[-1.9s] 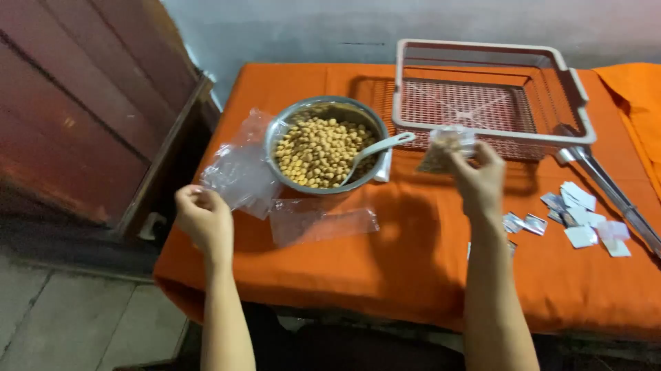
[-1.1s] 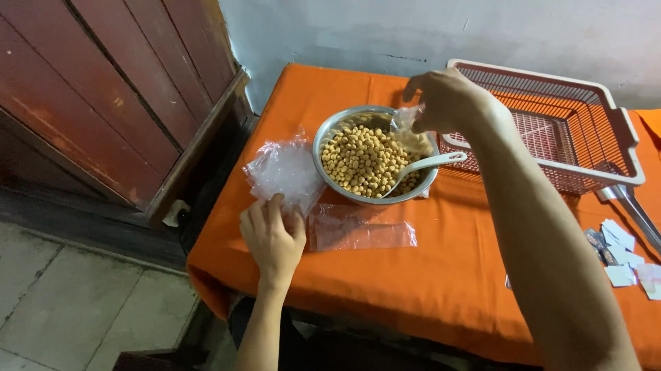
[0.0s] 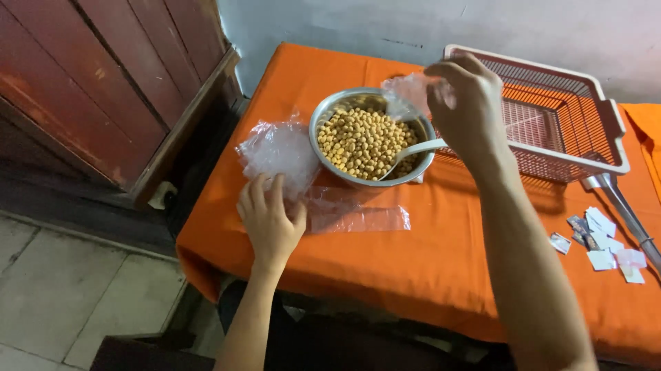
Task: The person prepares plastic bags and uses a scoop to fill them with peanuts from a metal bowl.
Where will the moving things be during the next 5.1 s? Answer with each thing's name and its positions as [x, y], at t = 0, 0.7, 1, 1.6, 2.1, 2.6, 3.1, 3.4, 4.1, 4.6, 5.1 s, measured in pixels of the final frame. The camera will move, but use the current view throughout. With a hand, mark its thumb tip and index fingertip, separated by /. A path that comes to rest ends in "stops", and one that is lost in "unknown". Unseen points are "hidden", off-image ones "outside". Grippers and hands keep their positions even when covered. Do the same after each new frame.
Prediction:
clear plastic bag: [411, 95] [375, 217] [377, 235] [374, 237] [384, 260] [383, 269] [379, 263] [370, 242] [377, 223] [396, 285] [303, 199]
clear plastic bag: [359, 214] [359, 214] [359, 214] [359, 214] [359, 214] [359, 214] [359, 214] [359, 214] [373, 217] [391, 281] [307, 206]
left hand: [297, 200]/[282, 178] [334, 206]/[340, 202] [378, 231]/[379, 215] [352, 256]/[329, 217] [340, 258]/[332, 242] [344, 273]/[356, 259] [323, 244]/[335, 245] [319, 218]/[322, 224] [319, 216]/[306, 205] [378, 278]/[379, 276] [292, 164]/[279, 161]
right hand: [434, 83]/[424, 70] [413, 225]/[417, 205] [407, 235]/[405, 215] [433, 238]/[427, 227] [438, 253]/[435, 247] [428, 244]/[422, 234] [430, 243]/[432, 231] [406, 216]/[417, 208] [409, 222]/[419, 213] [433, 294]/[430, 296] [339, 229]/[341, 235]

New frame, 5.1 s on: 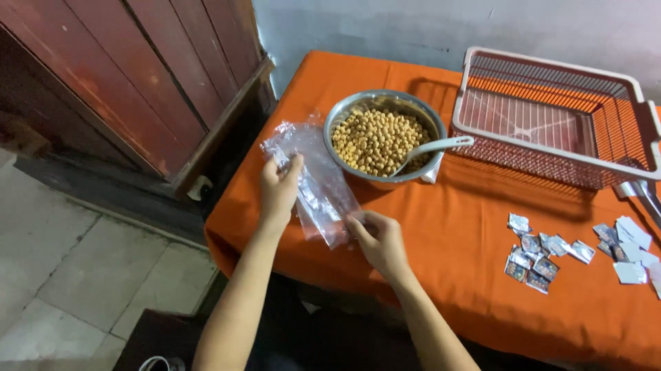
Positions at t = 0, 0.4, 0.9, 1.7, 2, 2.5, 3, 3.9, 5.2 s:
clear plastic bag: [313, 188] [305, 166] [366, 217] [395, 282] [404, 281] [427, 258] [397, 246] [429, 279] [414, 255]
clear plastic bag: [318, 196] [303, 171] [312, 189] stops
left hand: [303, 155]/[294, 153] [299, 145]/[283, 127] [289, 152]/[295, 137] [390, 245]/[389, 237] [408, 262]/[403, 245] [416, 259]/[422, 251] [399, 275]/[401, 266] [411, 295]/[402, 288] [401, 258]/[399, 248]
right hand: [344, 217]/[346, 223] [322, 197]/[335, 208] [401, 232]/[397, 223] [393, 353]/[394, 321] [425, 262]/[426, 253] [431, 271]/[420, 259] [430, 284]/[429, 285] [430, 315]/[426, 276] [429, 262]/[431, 260]

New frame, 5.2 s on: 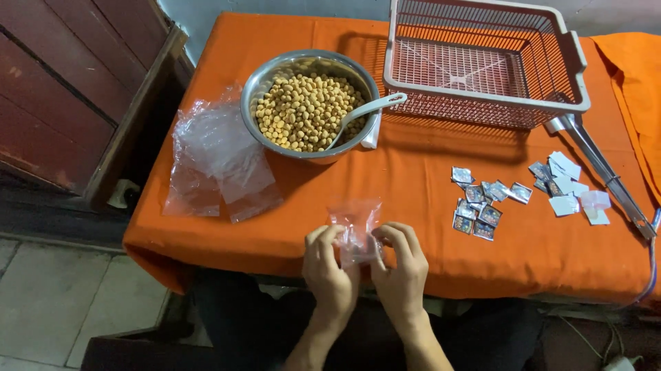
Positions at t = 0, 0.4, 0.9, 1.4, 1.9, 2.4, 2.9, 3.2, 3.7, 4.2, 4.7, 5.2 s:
clear plastic bag: [356, 232] [361, 224] [365, 226] [360, 222] [383, 222] [390, 230] [367, 228] [382, 202] [382, 176] [352, 140] [307, 59] [294, 68]
white plastic scoop: [359, 112] [359, 112] [359, 112] [359, 112] [359, 112] [359, 112] [359, 112] [359, 112] [355, 100] [358, 74] [370, 31] [350, 65]
left hand: [342, 239]/[340, 228] [336, 231]/[340, 237] [357, 236]/[352, 227] [337, 238]/[350, 228] [385, 283]/[361, 226] [391, 235]/[401, 200] [384, 271]/[394, 198] [385, 231]/[412, 193] [387, 192]/[412, 163] [367, 153]/[379, 120] [322, 62]/[316, 48] [316, 63]/[307, 37]
right hand: [373, 237]/[375, 234] [385, 233]/[379, 220] [388, 244]/[382, 248] [387, 230]/[393, 235] [411, 222]/[409, 213] [452, 252]/[431, 249] [380, 245]/[375, 224] [398, 176]/[392, 164] [357, 96]/[354, 84] [376, 66]/[370, 55] [389, 30]/[393, 8] [364, 58]/[357, 53]

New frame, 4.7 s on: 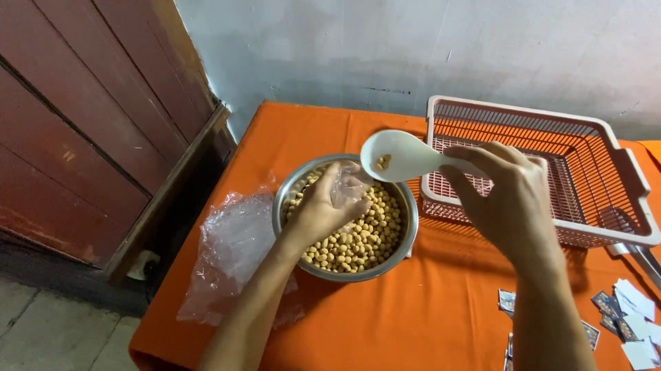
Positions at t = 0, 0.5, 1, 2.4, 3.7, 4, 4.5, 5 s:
clear plastic bag: [349, 188] [335, 198] [335, 204] [343, 193] [362, 207] [355, 200] [341, 185] [364, 216]
white plastic scoop: [415, 159] [391, 185] [412, 174] [393, 201] [396, 162] [397, 197] [387, 216] [423, 159]
left hand: [367, 201]/[357, 169] [360, 200]/[350, 165] [356, 196]/[350, 176] [360, 211]/[347, 165] [374, 236]/[370, 192] [376, 211]/[367, 182] [359, 194]/[343, 166] [369, 227]/[376, 203]
right hand: [441, 172]/[445, 152] [410, 191]/[402, 185] [436, 180]/[435, 166] [410, 207]/[412, 196] [418, 175]/[424, 168] [411, 202]/[405, 194] [408, 216]/[404, 205] [448, 169]/[448, 155]

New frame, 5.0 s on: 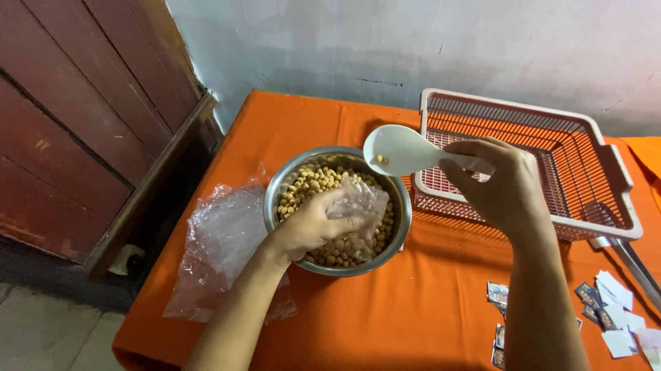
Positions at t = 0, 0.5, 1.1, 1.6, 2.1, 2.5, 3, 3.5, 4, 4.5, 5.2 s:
clear plastic bag: [358, 211] [355, 199] [341, 185] [358, 209] [345, 190] [351, 198] [343, 187] [355, 206] [340, 189] [352, 200] [348, 193]
white plastic scoop: [418, 154] [400, 173] [400, 189] [397, 162] [383, 211] [404, 181] [413, 177] [400, 160] [389, 212] [407, 179] [392, 191]
left hand: [364, 222]/[370, 197] [372, 210]/[369, 187] [361, 196]/[354, 172] [370, 217]/[370, 199] [363, 199]/[359, 173] [363, 206]/[357, 184] [357, 196]/[354, 176] [375, 213]/[368, 194] [356, 193]/[353, 173] [364, 211]/[361, 190] [362, 204]/[360, 181]
right hand: [443, 164]/[444, 150] [420, 182]/[421, 174] [425, 193]/[421, 182] [417, 176]/[422, 166] [401, 211]/[394, 204] [424, 188]/[423, 176] [434, 185]/[436, 172] [425, 175]/[424, 162] [405, 216]/[403, 209] [431, 188]/[430, 174] [404, 196]/[402, 191]

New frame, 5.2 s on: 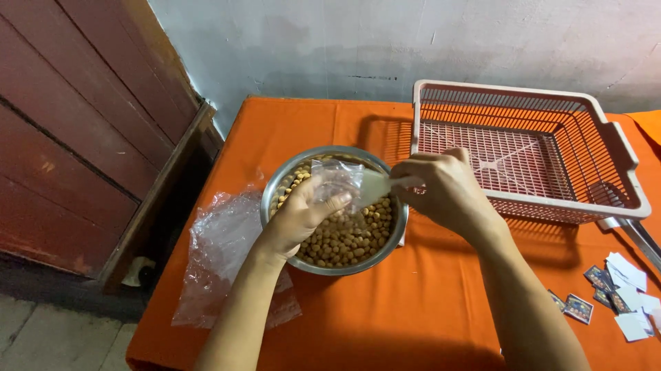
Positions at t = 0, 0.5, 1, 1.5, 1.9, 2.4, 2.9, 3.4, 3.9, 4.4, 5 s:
clear plastic bag: [338, 190] [321, 179] [335, 194] [346, 195] [330, 183] [346, 202] [341, 191] [334, 186] [347, 204] [335, 190] [349, 207]
white plastic scoop: [382, 184] [368, 210] [390, 169] [384, 140] [367, 213] [395, 149] [385, 190] [388, 185] [388, 156] [372, 220] [393, 156]
left hand: [352, 199]/[350, 177] [338, 181]/[332, 158] [350, 206]/[352, 188] [353, 204]/[356, 185] [345, 188]/[345, 167] [352, 210]/[339, 184] [354, 200]/[356, 177] [346, 194]/[348, 174] [360, 208]/[359, 190] [349, 196]/[348, 176] [343, 211]/[347, 194]
right hand: [394, 189]/[392, 183] [388, 209]/[383, 200] [413, 177]/[412, 162] [407, 156]/[406, 145] [387, 209]/[382, 201] [420, 157]/[421, 142] [399, 194]/[397, 186] [416, 192]/[410, 179] [413, 169]/[415, 154] [391, 217]/[389, 211] [414, 168]/[416, 153]

